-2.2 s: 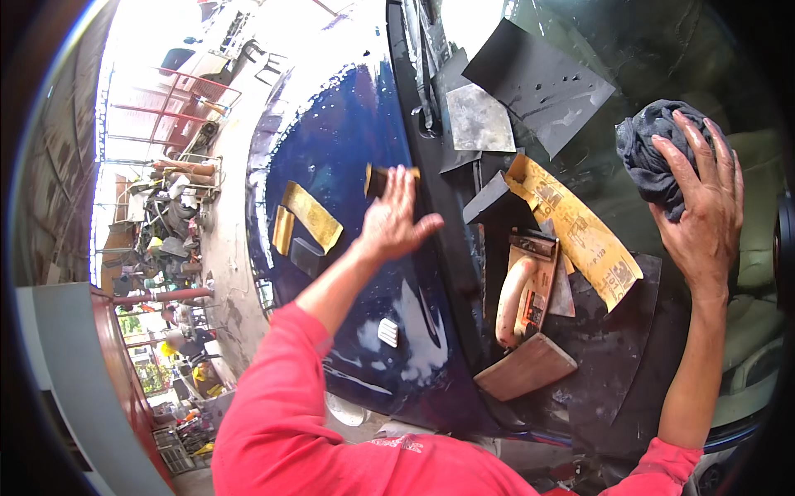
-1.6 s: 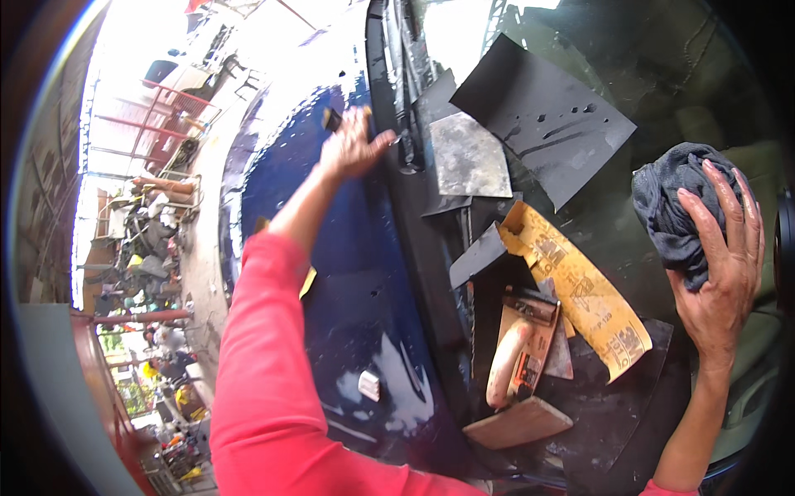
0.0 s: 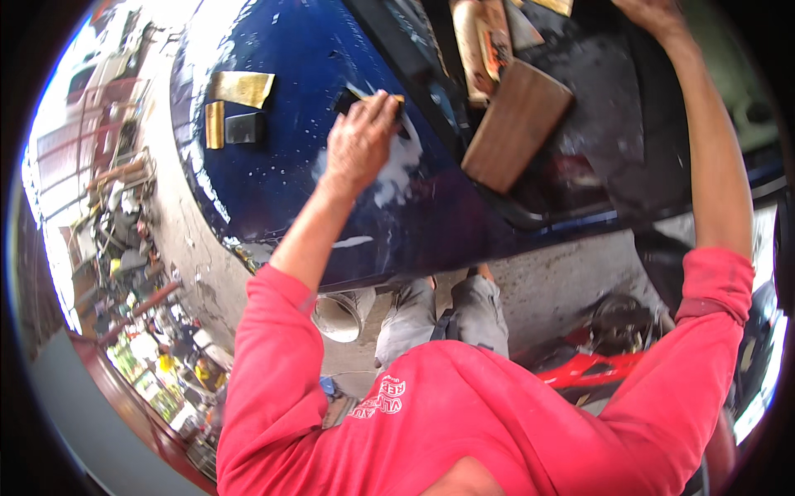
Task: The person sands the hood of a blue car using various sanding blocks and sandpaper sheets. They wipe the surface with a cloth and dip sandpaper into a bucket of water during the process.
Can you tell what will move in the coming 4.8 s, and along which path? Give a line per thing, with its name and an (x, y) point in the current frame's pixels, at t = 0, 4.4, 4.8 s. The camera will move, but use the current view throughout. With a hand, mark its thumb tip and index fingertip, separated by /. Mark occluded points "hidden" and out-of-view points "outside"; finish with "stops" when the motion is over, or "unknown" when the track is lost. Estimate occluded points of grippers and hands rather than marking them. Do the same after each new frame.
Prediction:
sanding block wrapped in black and yellow sandpaper: (369, 107) (283, 260) (297, 249)
dark grey cloth: hidden (664, 130) (671, 113)
left hand: (394, 137)/(389, 107) (324, 261)/(291, 243) (313, 253)/(300, 235)
right hand: (625, 6)/outside (673, 145)/(679, 111) (682, 140)/(686, 108)

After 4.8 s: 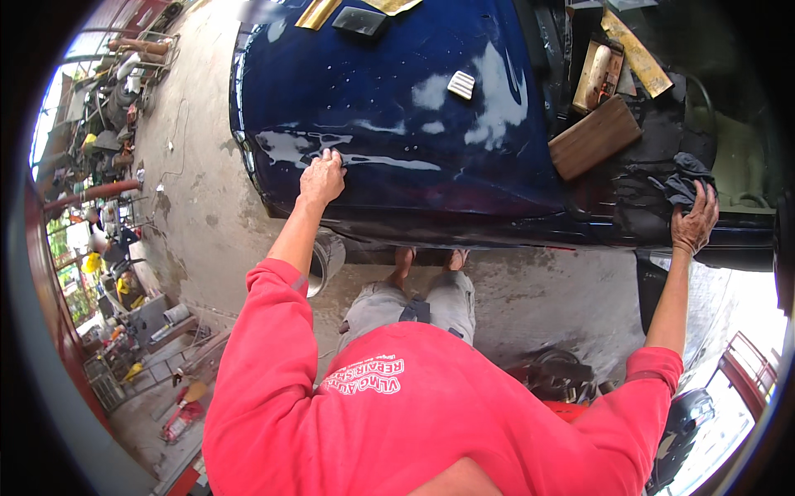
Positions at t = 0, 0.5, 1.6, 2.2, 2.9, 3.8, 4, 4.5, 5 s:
sanding block wrapped in black and yellow sandpaper: (328, 161) (316, 281) (247, 200) (402, 172) (286, 169) (344, 161) (313, 148) (326, 156) (328, 153)
dark grey cloth: (687, 181) (665, 159) (311, 154) (495, 120) (491, 119) stops
left hand: (343, 172)/(338, 150) (322, 280)/(320, 273) (256, 199)/(253, 188) (429, 186)/(392, 157) (329, 140)/(298, 153) (369, 137)/(333, 136) (366, 134)/(326, 138) (371, 139)/(326, 142) (374, 136)/(326, 140)
right hand: (688, 203)/(699, 179) (668, 178)/(683, 149) (289, 189)/(276, 176) (489, 148)/(485, 112) (485, 145)/(480, 114) (482, 145)/(477, 115) stops

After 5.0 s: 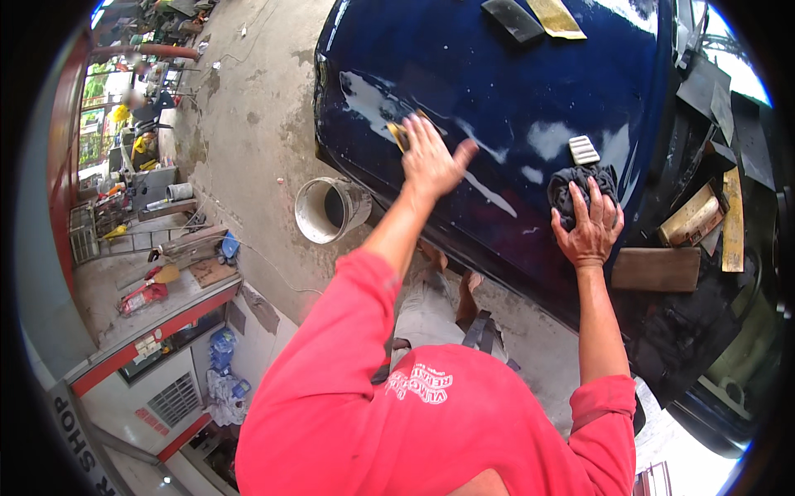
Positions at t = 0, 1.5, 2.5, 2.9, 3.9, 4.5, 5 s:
sanding block wrapped in black and yellow sandpaper: (411, 131) (427, 202) (315, 97) (314, 93) (324, 121) (477, 188) (469, 215)
dark grey cloth: (583, 193) (596, 194) (438, 72) (434, 72) (417, 62) (411, 67) (411, 67)
left hand: (467, 142)/(415, 115) (448, 197)/(414, 173) (340, 77)/(320, 78) (339, 80)/(318, 76) (333, 124)/(331, 111) (471, 210)/(490, 200) (464, 237)/(484, 229)
right hand: (558, 210)/(572, 183) (581, 211)/(592, 182) (423, 107)/(422, 70) (416, 107)/(417, 70) (390, 102)/(395, 65) (553, 233)/(596, 243) (533, 224)/(579, 237)

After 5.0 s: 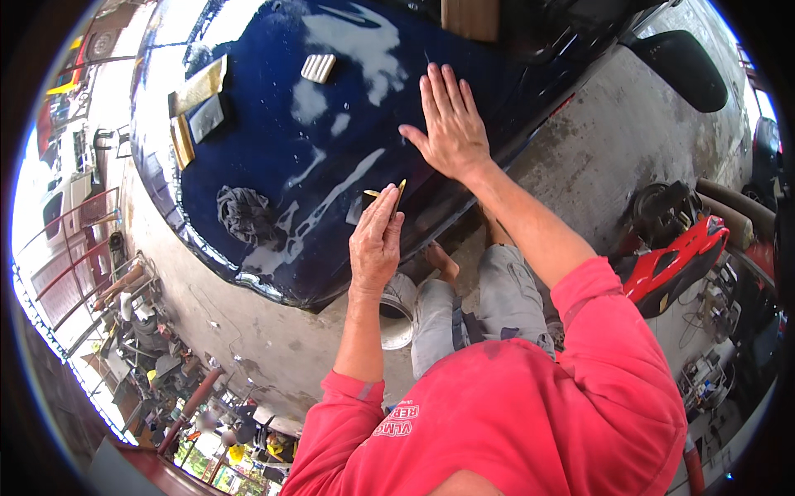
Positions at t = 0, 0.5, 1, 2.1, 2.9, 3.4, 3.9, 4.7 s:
sanding block wrapped in black and yellow sandpaper: (384, 198) (339, 190) (421, 77) (302, 183) stops
thin grey-brown rectangular sheet: outside outside outside outside outside outside outside (398, 105)
left hand: (396, 214)/(392, 190) (370, 200)/(368, 174) (452, 137)/(423, 79) (280, 150)/(274, 144) outside outside unknown
right hand: (406, 131)/(428, 79) (441, 146)/(461, 95) (536, 36)/(594, 32) (563, 40)/(589, 91) (548, 54)/(576, 98) (549, 55)/(576, 98) (559, 48)/(584, 95) (567, 36)/(593, 86)

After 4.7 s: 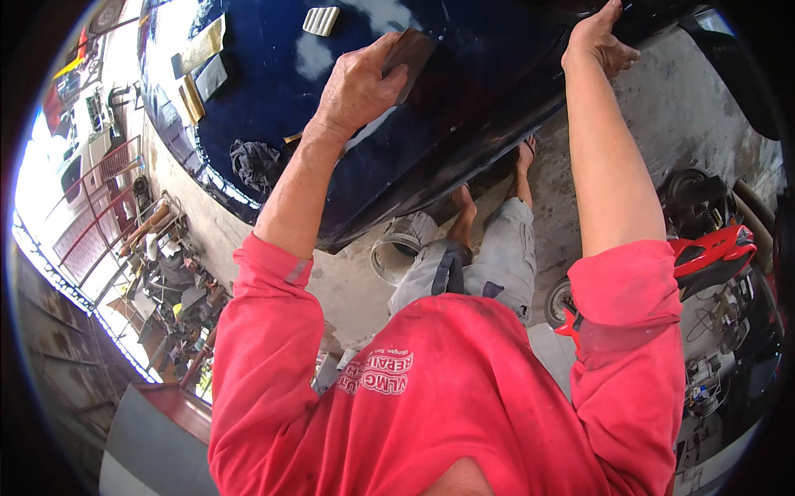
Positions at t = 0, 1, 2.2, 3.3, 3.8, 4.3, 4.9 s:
thin grey-brown rectangular sheet: (407, 62) (395, 68) (406, 84) (387, 78) (398, 68) (410, 63) (439, 47)
left hand: (397, 70)/(392, 35) (399, 67)/(392, 32) (407, 88)/(392, 52) (398, 77)/(374, 54) (390, 68)/(382, 39) (402, 63)/(405, 34) (427, 42)/(424, 13)

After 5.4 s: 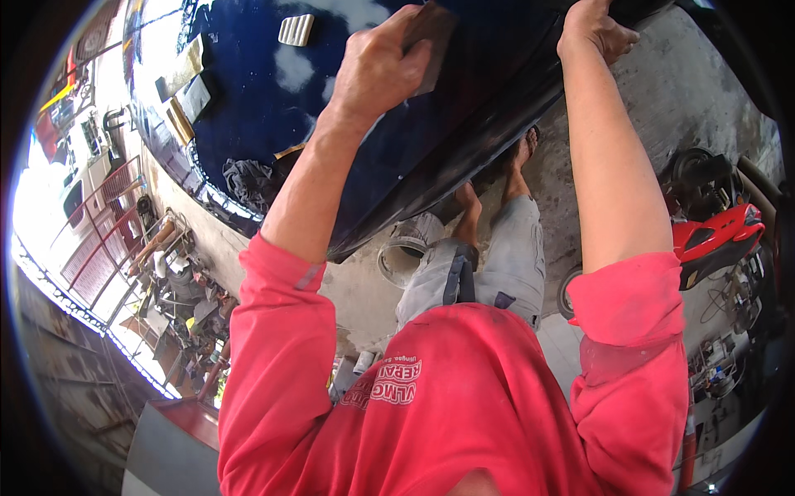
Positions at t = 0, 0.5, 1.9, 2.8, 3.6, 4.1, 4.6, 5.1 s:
thin grey-brown rectangular sheet: (425, 46) (495, 108) (392, 86) (405, 77) stops
left hand: (420, 49)/(406, 12) (495, 117)/(475, 90) (397, 72)/(394, 41) (405, 67)/(403, 40) stops

